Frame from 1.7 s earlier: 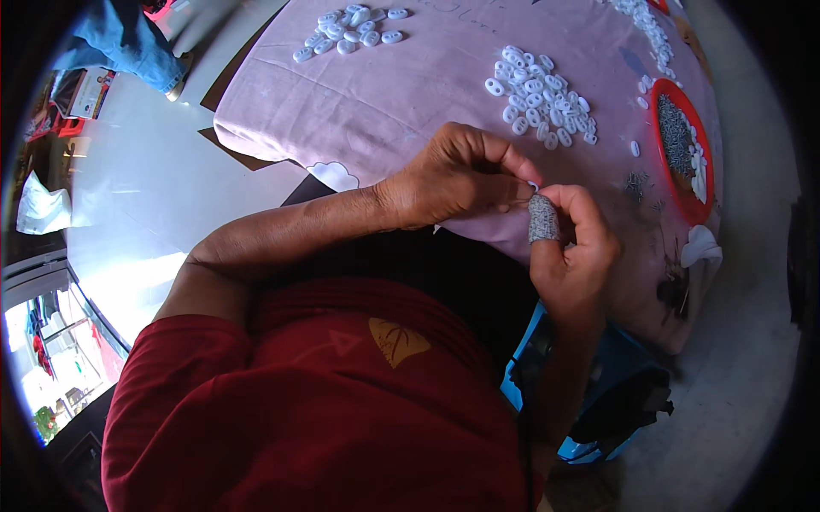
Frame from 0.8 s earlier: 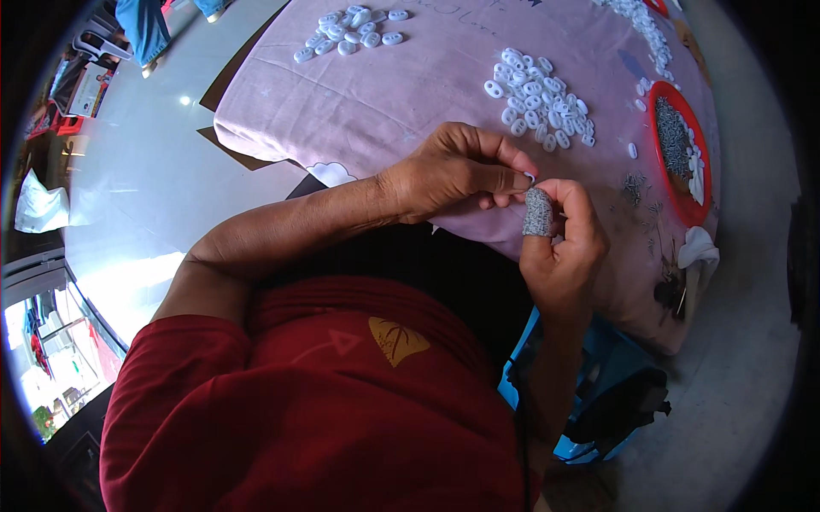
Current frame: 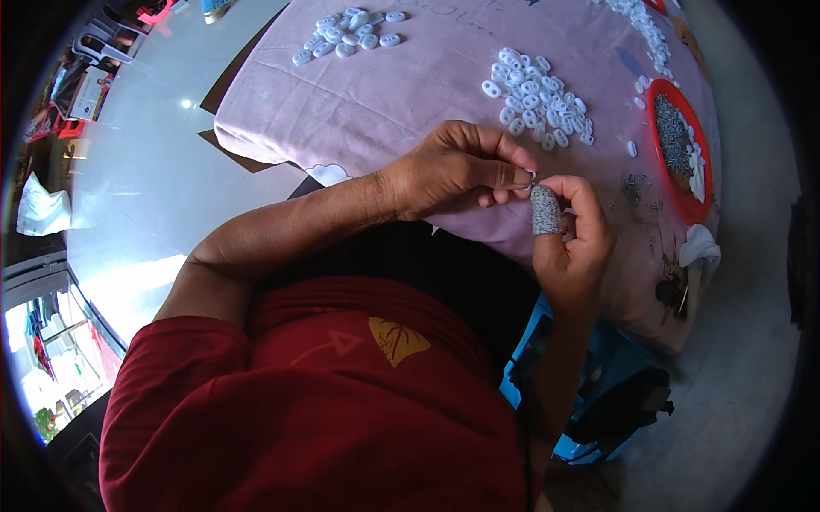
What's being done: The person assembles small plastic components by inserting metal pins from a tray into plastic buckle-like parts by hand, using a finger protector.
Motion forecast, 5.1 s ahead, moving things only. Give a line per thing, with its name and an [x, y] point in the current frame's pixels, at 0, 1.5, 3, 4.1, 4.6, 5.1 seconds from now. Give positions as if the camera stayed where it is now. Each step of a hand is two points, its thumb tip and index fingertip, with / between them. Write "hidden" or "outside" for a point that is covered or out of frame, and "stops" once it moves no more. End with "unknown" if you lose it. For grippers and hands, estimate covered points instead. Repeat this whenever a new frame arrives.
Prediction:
small metal spring pin: [533, 184] [529, 185] [531, 168] [536, 197] [534, 188] [533, 190]
left hand: [519, 176]/[532, 173] [514, 176]/[526, 173] [517, 165]/[526, 168] [525, 197]/[533, 195] [520, 185]/[529, 183] [524, 184]/[530, 185]
right hand: [547, 200]/[548, 186] [548, 191]/[548, 172] [563, 210]/[569, 183] [558, 222]/[561, 185] [558, 219]/[558, 176] [557, 220]/[558, 176]

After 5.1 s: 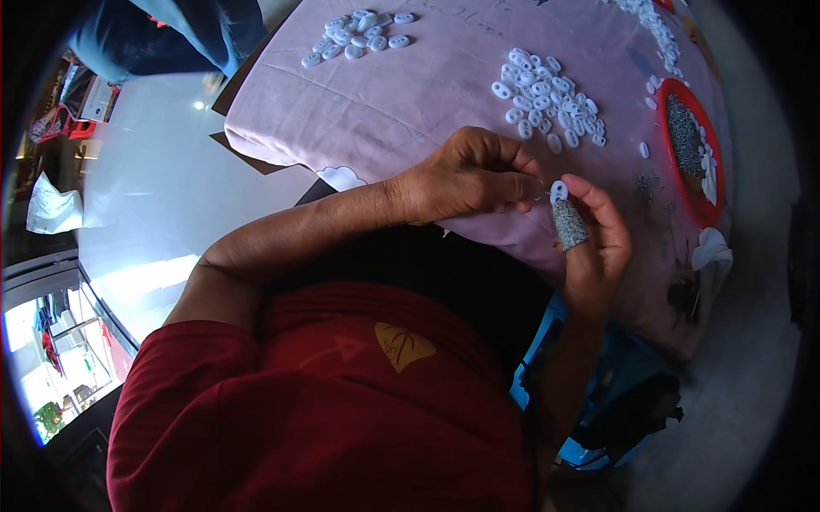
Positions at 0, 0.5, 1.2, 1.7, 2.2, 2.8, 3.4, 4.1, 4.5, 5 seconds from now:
right hand: [569, 224]/[570, 179] [570, 225]/[570, 178] [569, 216]/[570, 181] [564, 218]/[567, 182] [568, 223]/[566, 182] [561, 219]/[563, 180] [550, 216]/[568, 181] [546, 207]/[559, 180] [550, 210]/[553, 191] [549, 208]/[552, 185]

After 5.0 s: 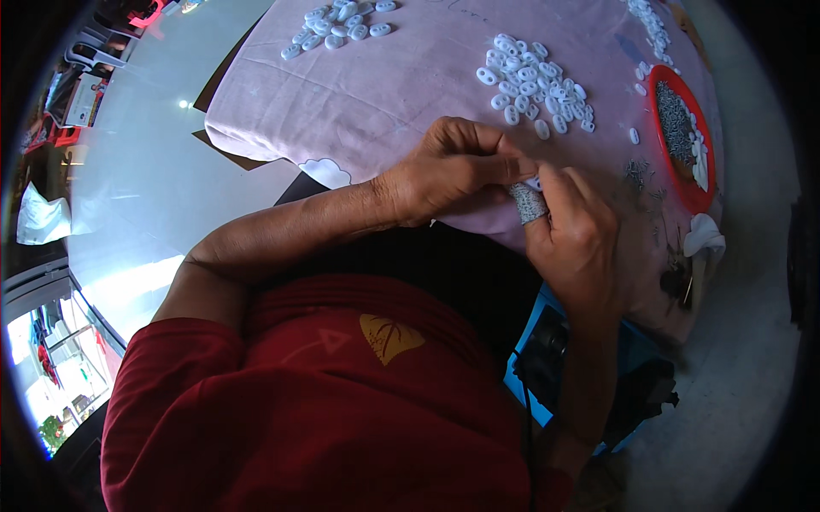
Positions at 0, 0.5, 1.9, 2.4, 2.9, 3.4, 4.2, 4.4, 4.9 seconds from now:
small white plastic buckle insert: hidden hidden hidden hidden hidden [578, 121] [573, 164] [580, 185] [585, 196]
left hand: [523, 168]/[531, 176] [530, 170]/[530, 177] [560, 99]/[568, 88] [534, 112]/[550, 107] [558, 128]/[563, 114] [576, 115]/[587, 113] [569, 156]/[581, 158] [574, 174]/[588, 173] [576, 191]/[589, 183]
right hand: [538, 194]/[541, 170] [536, 196]/[542, 156] [632, 226]/[637, 196] [625, 218]/[627, 193] [631, 218]/[638, 198] [633, 220]/[640, 200] [617, 219]/[624, 197] [600, 217]/[607, 195] [593, 225]/[612, 204]

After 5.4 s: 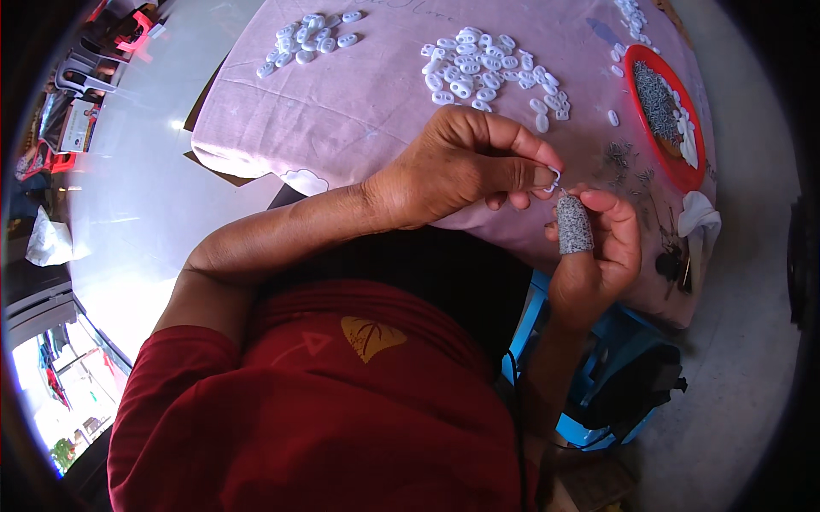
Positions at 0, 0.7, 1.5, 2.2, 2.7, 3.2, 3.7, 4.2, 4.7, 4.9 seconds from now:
small white plastic buckle insert: [552, 180] [546, 195] [525, 183] [510, 179] [500, 177] [497, 182] [490, 149] [485, 143] stops
small metal spring pin: [562, 189] [551, 196] [531, 186] [517, 180] [508, 175] [504, 179] [502, 146] [497, 141] stops
left hand: [539, 175]/[557, 165] [532, 190]/[550, 185] [519, 179]/[531, 174] [497, 172]/[511, 169] [499, 170]/[510, 168] [497, 172]/[508, 169] [482, 136]/[497, 131] stops
right hand: [564, 214]/[586, 194] [552, 219]/[573, 201] [539, 204]/[542, 190] [517, 190]/[517, 179] [527, 193]/[523, 178] [527, 198]/[523, 177] outside [566, 495]/[551, 475] [543, 164]/[541, 139] [549, 156]/[546, 137]

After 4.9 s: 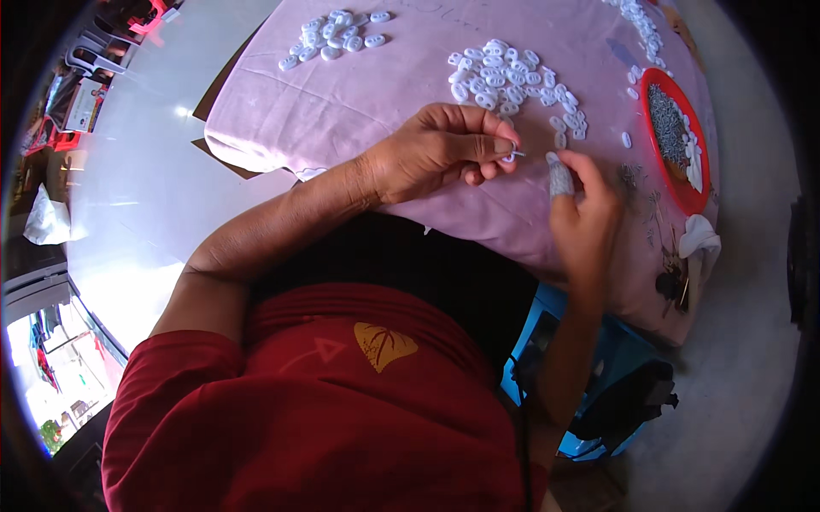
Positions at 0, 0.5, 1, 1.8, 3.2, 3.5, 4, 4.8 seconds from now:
small white plastic buckle insert: [509, 155] [518, 170] [521, 184] [520, 183] [521, 186] [523, 189] [526, 194] hidden
small metal spring pin: [519, 154] [529, 168] [530, 184] [528, 182] hidden hidden hidden hidden
white oval plastic buckle shell: [552, 159] [547, 190] [542, 194] [539, 186] [534, 181] [540, 176] [535, 195] [534, 194]
left hand: [503, 144]/[516, 144] [510, 157]/[526, 156] [516, 175]/[528, 172] [513, 172]/[529, 168] [523, 177]/[527, 178] [526, 165]/[531, 169] [530, 181]/[533, 185] [532, 182]/[531, 189]
right hand: [566, 173]/[565, 154] [549, 205]/[554, 178] [538, 212]/[549, 176] [536, 203]/[547, 166] [538, 197]/[541, 160] [528, 194]/[549, 152] [532, 205]/[542, 163] [532, 202]/[545, 172]

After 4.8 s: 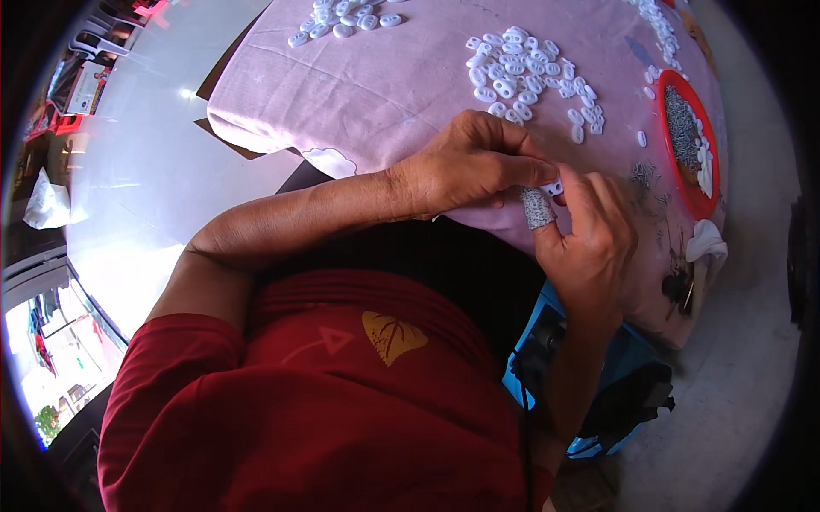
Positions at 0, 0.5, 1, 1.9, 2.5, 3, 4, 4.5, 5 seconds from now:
white oval plastic buckle shell: [552, 187] [549, 192] [546, 193] [557, 193] [462, 78] [397, 24] stops
left hand: [549, 174]/[547, 182] [547, 180]/[546, 187] [541, 183]/[545, 186] [545, 178]/[551, 187] [395, 32]/[398, 24] [518, 169]/[546, 138] [537, 95]/[540, 82] [531, 78]/[539, 66] [530, 77]/[538, 69]
right hand: [548, 195]/[563, 165] [561, 201]/[562, 177] [561, 203]/[560, 182] [556, 204]/[565, 169] [599, 200]/[602, 187] [601, 202]/[604, 187] [637, 219]/[647, 199] [629, 202]/[633, 187] [628, 209]/[634, 195]

